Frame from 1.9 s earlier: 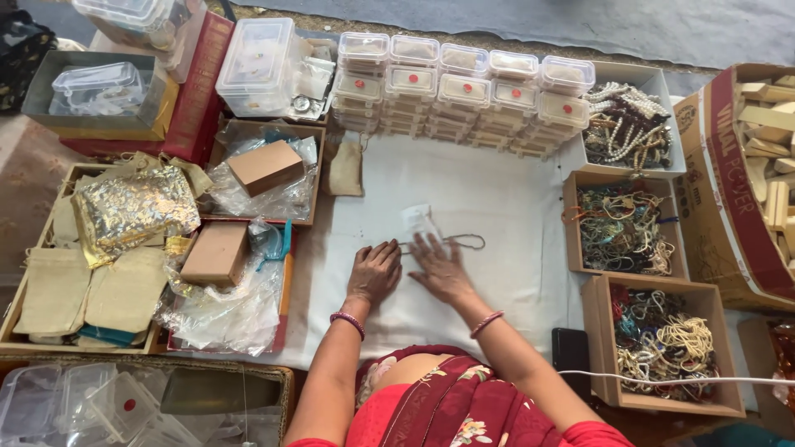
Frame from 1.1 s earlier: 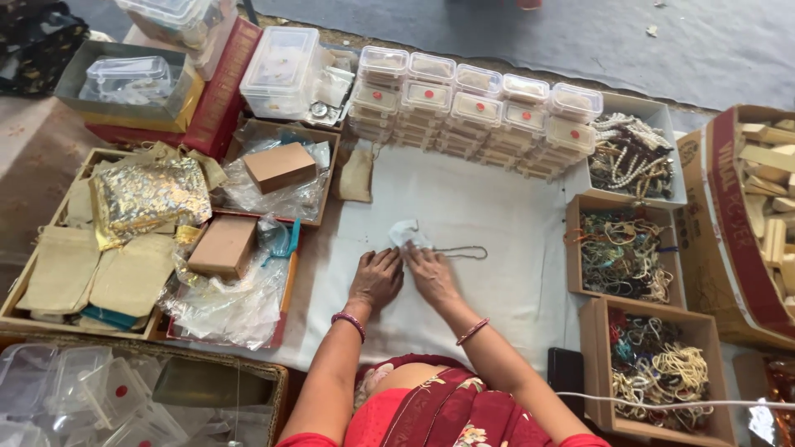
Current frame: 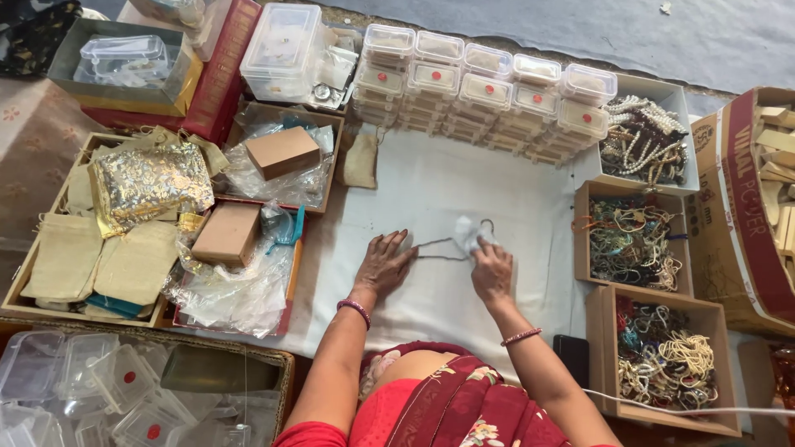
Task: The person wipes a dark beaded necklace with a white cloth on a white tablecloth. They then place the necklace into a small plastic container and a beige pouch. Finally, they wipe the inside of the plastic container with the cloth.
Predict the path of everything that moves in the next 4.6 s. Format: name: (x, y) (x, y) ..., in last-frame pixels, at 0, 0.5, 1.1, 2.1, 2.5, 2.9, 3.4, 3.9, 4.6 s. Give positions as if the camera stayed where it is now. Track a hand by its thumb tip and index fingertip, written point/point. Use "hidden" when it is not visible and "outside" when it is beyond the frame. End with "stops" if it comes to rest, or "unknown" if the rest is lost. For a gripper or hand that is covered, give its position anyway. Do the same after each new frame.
white wiping cloth: (468, 235) (439, 239) (420, 234) (432, 249) (463, 215) (463, 224) (444, 242) (427, 232) (410, 231)
left hand: (407, 263)/(415, 246) (415, 268)/(412, 243) (417, 272)/(412, 251) (414, 262)/(399, 233) (415, 266)/(404, 239) (414, 265)/(405, 238) (416, 268)/(414, 242) (419, 274)/(413, 250) (414, 266)/(400, 240)
right hand: (479, 256)/(472, 251) (455, 273)/(437, 260) (440, 263)/(420, 250) (452, 268)/(442, 266) (469, 236)/(461, 230) (470, 247)/(457, 231) (461, 267)/(439, 253) (436, 263)/(417, 252) (420, 254)/(404, 239)

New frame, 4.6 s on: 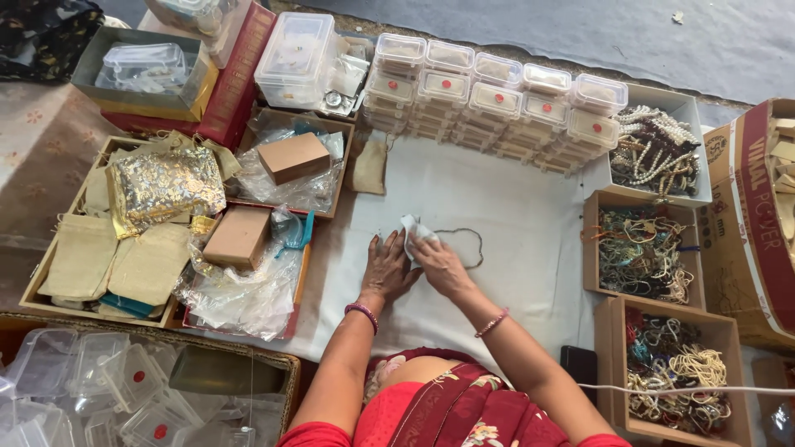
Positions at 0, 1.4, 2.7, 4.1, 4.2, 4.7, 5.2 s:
dark beaded necklace: (455, 242) (463, 245) (446, 250) (435, 246) (439, 247) (470, 250) (460, 260)
white wiping cloth: (417, 235) (438, 234) (458, 278) (450, 245) (465, 247) (444, 240) (502, 232)
left hand: (421, 269)/(408, 244) (417, 271)/(420, 257) (416, 267)/(412, 245) (415, 270)/(414, 245) (415, 269)/(414, 244) (416, 271)/(414, 251) (424, 280)/(426, 268)
right hand: (428, 257)/(412, 242) (448, 258)/(428, 241) (473, 280)/(457, 274) (449, 260)/(451, 242) (473, 258)/(473, 245) (431, 272)/(429, 250) (502, 251)/(495, 240)

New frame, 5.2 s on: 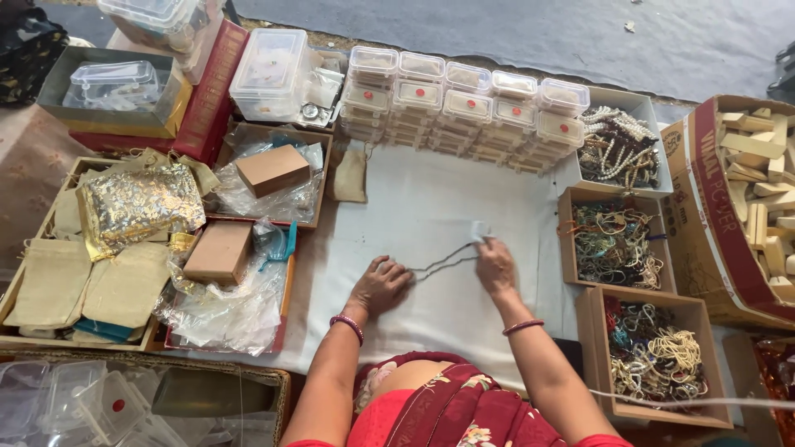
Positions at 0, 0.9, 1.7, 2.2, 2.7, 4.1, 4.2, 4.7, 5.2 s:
dark beaded necklace: (441, 263) (442, 274) (436, 261) (462, 254) (450, 259) (441, 256) (437, 254) (446, 253) (431, 262)
white wiping cloth: (479, 232) (465, 248) (469, 271) (434, 248) (507, 251) (530, 245) (530, 245) (530, 245) (434, 221)
left hand: (407, 286)/(408, 273) (414, 276)/(414, 266) (413, 261)/(410, 249) (404, 253)/(403, 250) (414, 254)/(407, 248) (400, 262)/(393, 257) (397, 260)/(392, 257) (404, 262)/(407, 256) (405, 279)/(400, 267)
right hand: (481, 251)/(474, 240) (467, 259)/(470, 244) (487, 284)/(476, 269) (446, 270)/(426, 252) (514, 269)/(507, 255) (494, 243)/(494, 226) (484, 255)/(472, 234) (491, 249)/(486, 243) (444, 244)/(429, 232)

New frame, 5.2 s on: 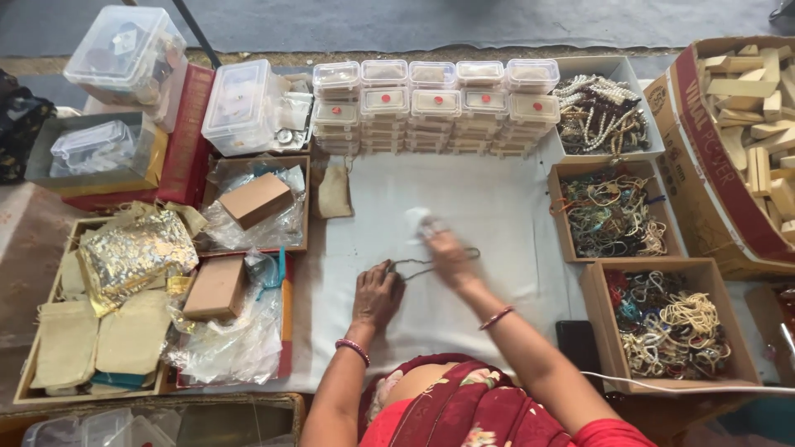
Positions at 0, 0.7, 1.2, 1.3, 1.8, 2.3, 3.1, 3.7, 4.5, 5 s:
dark beaded necklace: (425, 264) (436, 266) (420, 266) (428, 264) (445, 257) (450, 256) (445, 258) (432, 267) (414, 267) (419, 266)
white wiping cloth: (422, 223) (486, 227) (451, 253) (477, 246) (411, 263) (401, 244) (398, 262) (518, 224) (527, 245) (527, 245)
left hand: (402, 285)/(395, 274) (395, 283)/(392, 274) (394, 279)/(392, 270) (393, 278)/(391, 270) (393, 281)/(388, 275) (397, 281)/(392, 277) (391, 285)/(392, 279) (397, 280)/(391, 271) (399, 238)/(410, 234) (400, 238)/(420, 251)
right hand: (437, 244)/(421, 234) (494, 244)/(482, 234) (465, 266)/(446, 252) (485, 262)/(466, 246) (427, 278)/(404, 263) (427, 262)/(409, 244) (426, 272)/(404, 260) (520, 244)/(512, 218) (421, 270)/(428, 264) (425, 262)/(429, 260)

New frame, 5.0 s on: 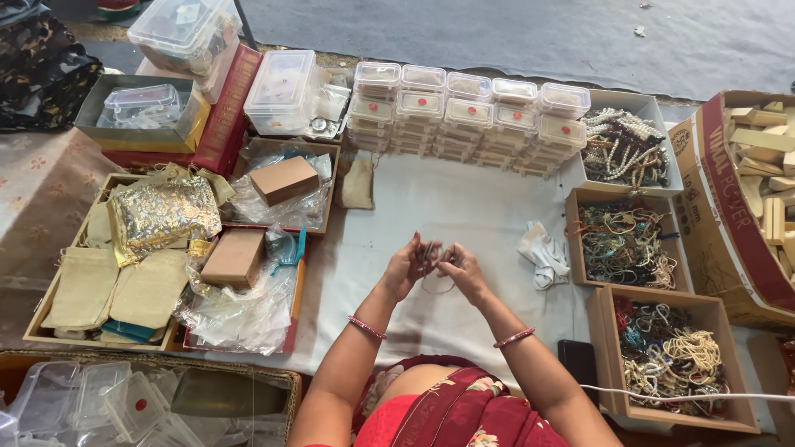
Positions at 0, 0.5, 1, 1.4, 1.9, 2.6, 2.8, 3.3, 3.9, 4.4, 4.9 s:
left hand: (420, 233)/(437, 249) (437, 255)/(436, 272) (430, 262)/(426, 246) (434, 252)/(438, 255) (425, 247)/(430, 243) (434, 260)/(433, 259) (433, 256)/(434, 252) (442, 266)/(440, 264) (434, 274)/(434, 267) stops

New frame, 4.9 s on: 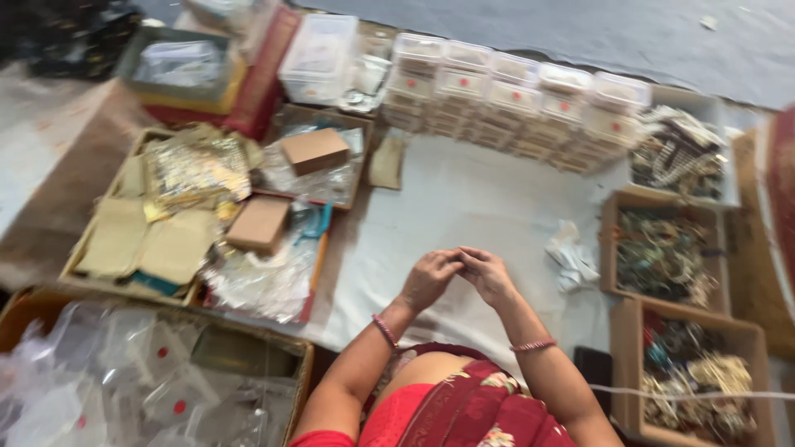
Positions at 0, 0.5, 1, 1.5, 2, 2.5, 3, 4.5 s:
dark beaded necklace: (462, 261) (464, 263) (477, 269) (476, 272) (475, 271) (476, 271) (469, 271) (453, 269)
small clear plastic bag: hidden hidden hidden hidden hidden (271, 254) (349, 245) (445, 267)
left hand: (452, 268)/(459, 261) (436, 275)/(436, 267) (280, 255)/(271, 248) (290, 268)/(294, 269) (291, 271)/(297, 264) (290, 257)/(282, 256) (354, 246)/(347, 239) (457, 279)/(445, 252)
right hand: (466, 252)/(458, 248) (472, 256)/(466, 251) (485, 266)/(482, 259) (484, 268)/(481, 261) (483, 267)/(479, 261) (484, 268)/(480, 261) (475, 265)/(470, 260) (454, 265)/(450, 256)

